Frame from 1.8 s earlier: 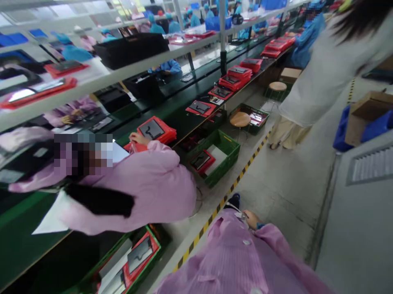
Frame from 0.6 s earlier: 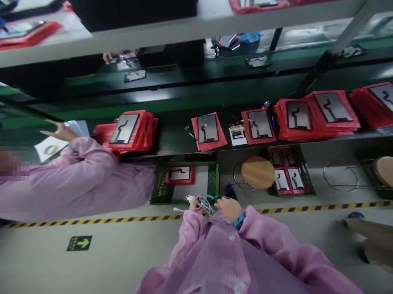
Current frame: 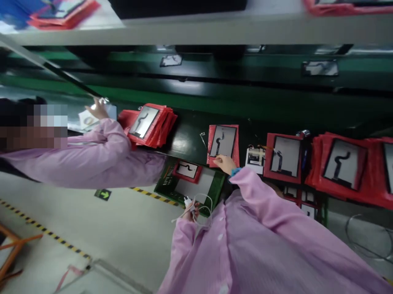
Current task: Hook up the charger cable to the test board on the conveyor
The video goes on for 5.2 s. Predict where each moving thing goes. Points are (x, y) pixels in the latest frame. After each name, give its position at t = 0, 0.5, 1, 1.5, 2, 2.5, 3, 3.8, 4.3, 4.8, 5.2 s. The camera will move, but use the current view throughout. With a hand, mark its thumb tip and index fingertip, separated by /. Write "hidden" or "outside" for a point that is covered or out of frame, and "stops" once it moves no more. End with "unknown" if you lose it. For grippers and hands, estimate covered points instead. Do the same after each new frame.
white charger with cable: (181, 210) (180, 196) (202, 169) (225, 182) (224, 181) (237, 166) (244, 172) stops
black flex ribbon cable with connector: (204, 140) (202, 142) (221, 171) (255, 172) (256, 160) (256, 155) (256, 134) (261, 137) stops
right hand: (214, 161)/(215, 160) (199, 145)/(202, 145) (216, 159)/(219, 164) (260, 159)/(258, 165) (253, 158)/(252, 163) (249, 158)/(250, 158) (254, 144)/(257, 141) (254, 147)/(256, 145) (255, 146)/(256, 143) (254, 147)/(255, 145) (254, 147)/(254, 147)

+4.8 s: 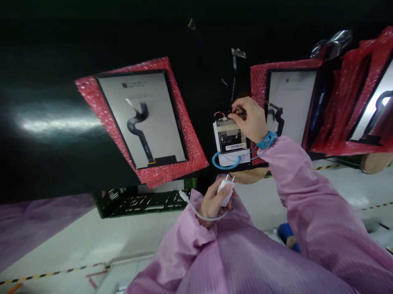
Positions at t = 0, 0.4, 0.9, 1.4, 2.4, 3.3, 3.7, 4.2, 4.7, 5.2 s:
white charger with cable: (225, 191) (225, 190) (223, 190) (222, 190) (207, 218) (202, 234) (184, 243) (207, 154) (165, 159) (75, 158)
black flex ribbon cable with connector: (235, 78) (235, 79) (233, 75) (233, 77) (237, 74) (236, 80) (233, 71) (233, 139) (232, 135) (224, 142)
left hand: (233, 182)/(235, 183) (232, 182)/(234, 182) (230, 182)/(232, 181) (229, 182)/(231, 181) (209, 211)/(218, 201) (197, 241)/(205, 214) (166, 259)/(196, 214) (210, 152)/(205, 147) (170, 157)/(167, 154) (70, 161)/(57, 156)
right hand: (228, 113)/(230, 109) (229, 114)/(227, 112) (228, 114)/(227, 115) (232, 114)/(236, 113) (235, 112)/(237, 99) (232, 71)/(242, 59) (226, 80)/(227, 70) (223, 144)/(225, 144) (239, 140)/(235, 145) (230, 154)/(227, 155)

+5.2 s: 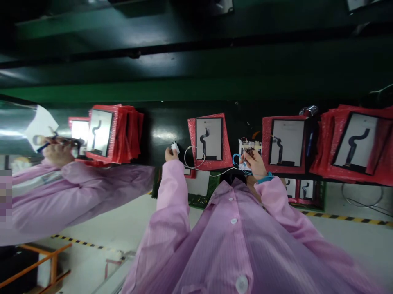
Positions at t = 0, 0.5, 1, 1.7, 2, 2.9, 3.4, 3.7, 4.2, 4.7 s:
white charger with cable: (175, 149) (176, 150) (177, 148) (179, 148) (179, 147) (179, 147) (179, 148) (180, 147) (176, 148) (204, 219)
black flex ribbon cable with connector: (242, 147) (242, 150) (243, 147) (243, 151) (243, 150) (243, 151) (243, 149) (250, 153) stops
left hand: (174, 149)/(169, 147) (238, 140)/(237, 144) (235, 140)/(236, 144) (239, 154)/(240, 156) (239, 154)/(242, 154) (241, 154)/(243, 154) (241, 153)/(243, 153) (229, 153)/(229, 151) (182, 151)/(177, 151) (211, 223)/(206, 218)
right hand: (244, 152)/(243, 155) (240, 153)/(241, 153) (243, 147)/(244, 150) (244, 150)/(246, 153) (244, 150)/(246, 152) (245, 150)/(247, 153) (244, 149)/(246, 152) (259, 147)/(257, 139) (274, 256)/(262, 258) (224, 225)/(223, 217)

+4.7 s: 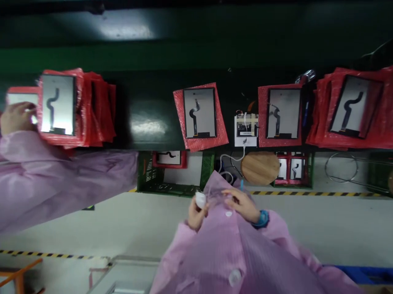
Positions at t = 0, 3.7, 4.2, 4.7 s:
white charger with cable: (200, 199) (242, 150) stops
left hand: (209, 203)/(202, 200) (217, 171)/(216, 167) (217, 170)/(215, 165) (206, 171)/(206, 170)

